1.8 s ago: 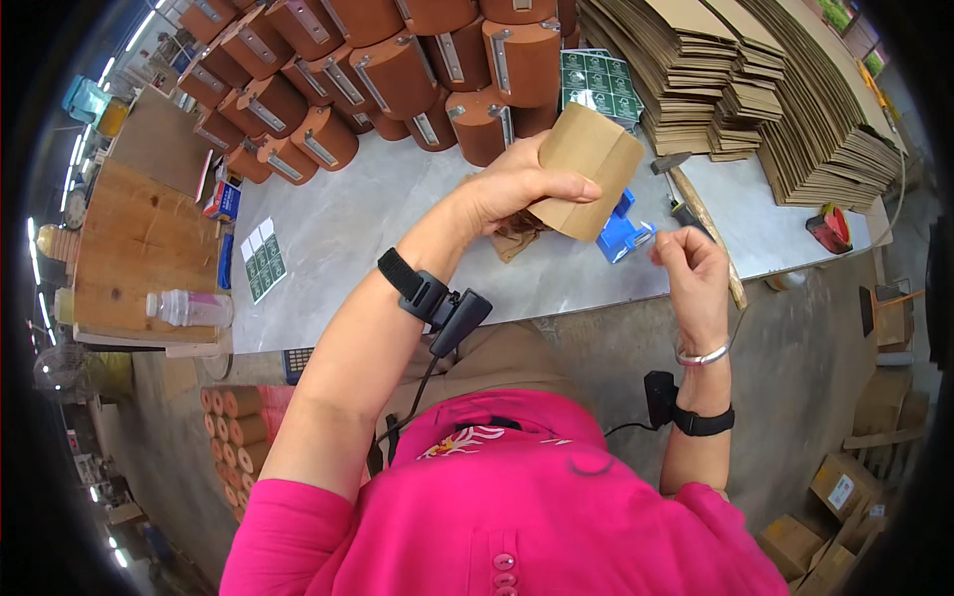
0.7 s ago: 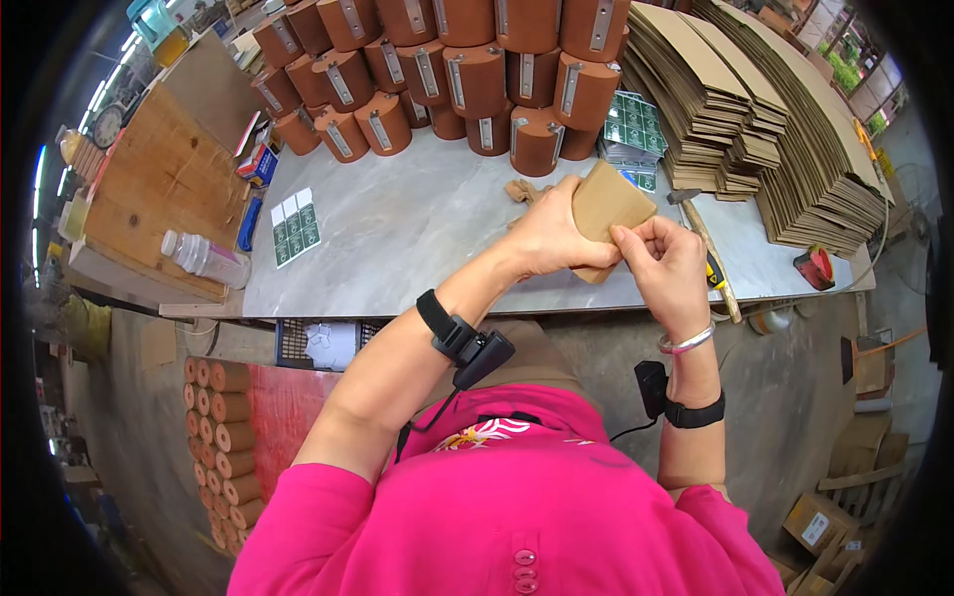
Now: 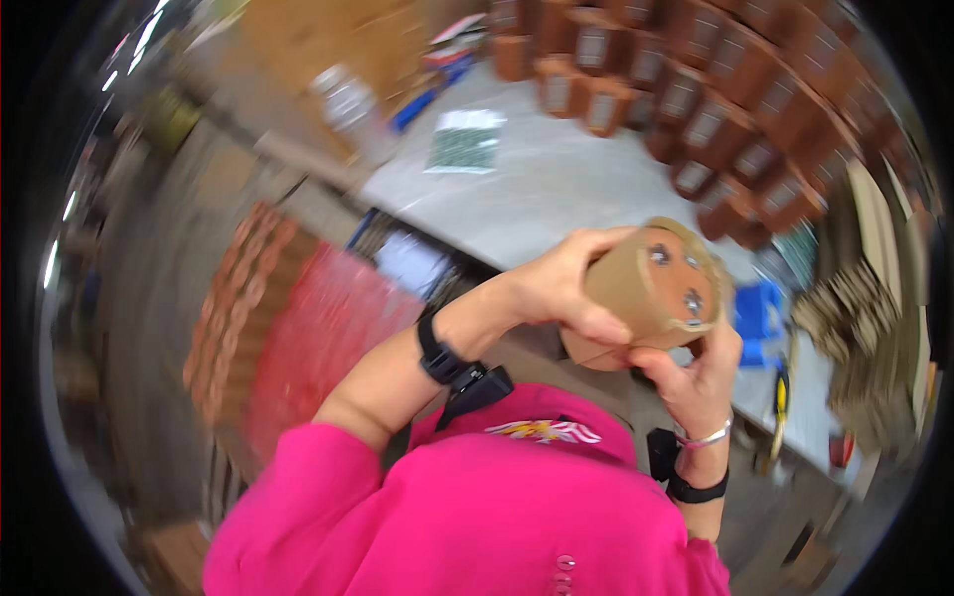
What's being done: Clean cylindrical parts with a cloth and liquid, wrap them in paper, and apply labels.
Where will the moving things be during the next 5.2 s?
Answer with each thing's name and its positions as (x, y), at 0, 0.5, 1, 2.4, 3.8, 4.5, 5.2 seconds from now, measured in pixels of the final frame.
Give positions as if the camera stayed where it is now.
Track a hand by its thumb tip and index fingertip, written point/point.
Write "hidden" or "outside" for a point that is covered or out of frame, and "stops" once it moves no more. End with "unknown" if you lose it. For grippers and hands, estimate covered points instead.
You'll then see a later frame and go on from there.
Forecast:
paper-wrapped cylinder: (650, 294) (341, 322) (307, 340) (320, 245) stops
terracotta cylinder with metal strips: hidden hidden hidden hidden outside (629, 240) (617, 257)
crumpled tan cloth: (708, 271) (708, 271) (708, 271) (708, 271) (689, 321) (690, 322) (613, 243)
left hand: (629, 338)/(669, 256) (322, 307)/(351, 299) (304, 345)/(320, 335) (348, 256)/(343, 263) outside (638, 272)/(626, 195) (624, 306)/(617, 237)
right hand: (620, 357)/(675, 277) (574, 264)/(572, 242) (564, 251)/(565, 235) (542, 277)/(547, 259) (660, 352)/(679, 317) (684, 332)/(687, 315) (636, 279)/(633, 263)

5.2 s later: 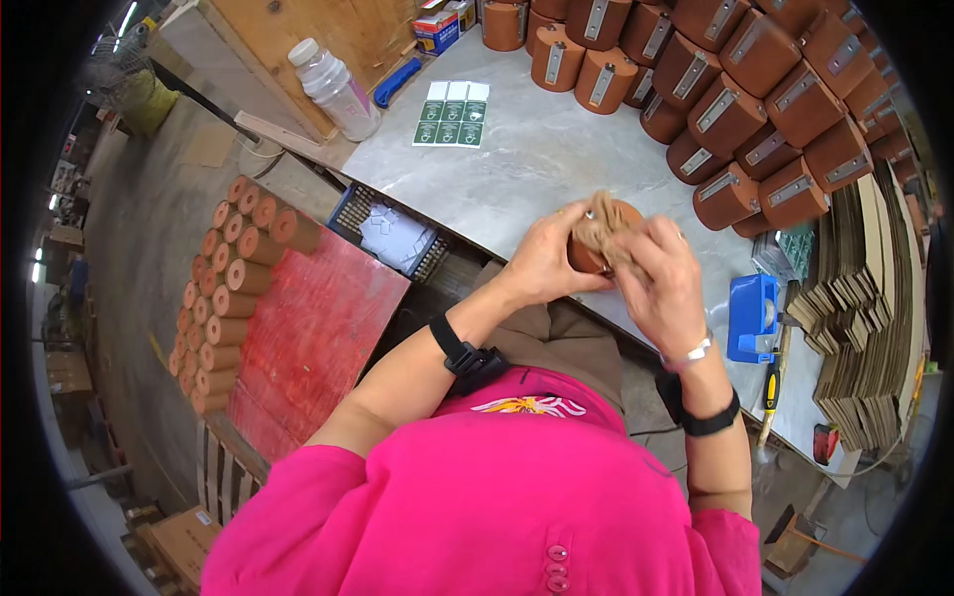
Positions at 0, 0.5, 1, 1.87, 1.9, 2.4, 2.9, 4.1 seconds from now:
terracotta cylinder with metal strips: (604, 238) (610, 233) (620, 194) stops
crumpled tan cloth: (602, 228) (596, 237) (621, 292) (591, 251) (593, 252) (622, 286) (604, 287) (625, 294)
clear plastic bottle with white cap: (335, 91) (335, 91) (335, 91) (456, 235) (462, 241) (554, 283) (553, 302) (554, 277)
left hand: (610, 286)/(603, 213) (607, 285)/(606, 208) (506, 172)/(461, 122) (446, 267)/(434, 202) (452, 285)/(446, 216) (540, 341)/(552, 269) (516, 345)/(551, 290) (470, 307)/(500, 229)
right hand: (625, 261)/(622, 245) (615, 275)/(610, 257) (638, 300)/(639, 288) (614, 241)/(613, 211) (610, 243)/(608, 212) (595, 273)/(602, 255) (561, 311)/(601, 242) (638, 268)/(606, 259)

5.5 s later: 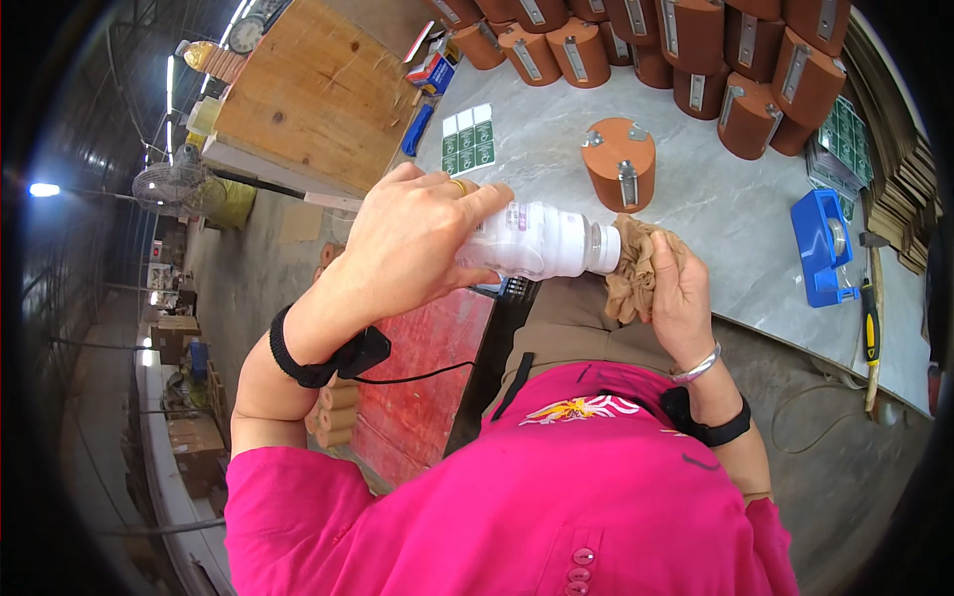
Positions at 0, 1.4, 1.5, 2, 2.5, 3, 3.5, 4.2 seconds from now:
terracotta cylinder with metal strips: (619, 164) (619, 164) (619, 164) (625, 159) (586, 173) (541, 158) (577, 207) (571, 205)
crumpled tan cloth: (635, 268) (696, 237) (704, 207) (632, 198) (663, 161) (667, 249) (622, 133) (702, 158)
clear plastic bottle with white cap: (531, 241) (359, 162) stops
left hand: (480, 274)/(502, 199) (393, 165)/(361, 180) (420, 170)/(375, 177) (647, 191)/(611, 137) (543, 140)/(601, 143) (497, 139)/(563, 134) (542, 172)/(616, 171) (525, 176)/(598, 164)
right hand: (658, 233)/(628, 238) (690, 247)/(699, 225) (695, 216)/(707, 189) (641, 208)/(627, 187) (666, 176)/(660, 131) (671, 272)/(656, 239) (611, 140)/(608, 115) (684, 151)/(689, 129)

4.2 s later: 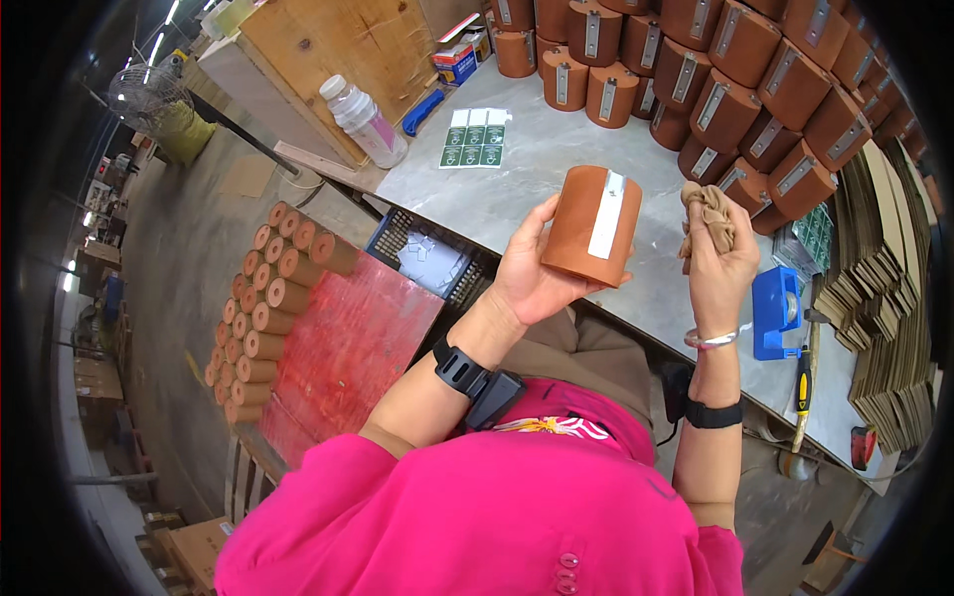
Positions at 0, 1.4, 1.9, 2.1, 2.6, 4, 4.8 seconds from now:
terracotta cylinder with metal strips: (592, 226) (576, 214) (572, 218) (580, 224) (556, 204) (632, 232) hidden
crumpled tan cloth: (705, 219) (564, 296) (683, 243) (654, 206) (721, 250) (700, 249) (700, 249)
sheet of green labels: (474, 139) (474, 139) (474, 139) (474, 139) (474, 139) (481, 136) (550, 202)
left hand: (547, 188)/(609, 198) (539, 188)/(602, 205) (533, 178)/(600, 193) (531, 183)/(607, 200) (524, 178)/(599, 187) (477, 148)/(442, 148) (555, 235)/(563, 202)
right hand: (693, 209)/(701, 193) (573, 307)/(566, 274) (673, 241)/(679, 221) (637, 218)/(650, 189) (713, 256)/(723, 228) (614, 269)/(654, 223) (590, 246)/(603, 221)

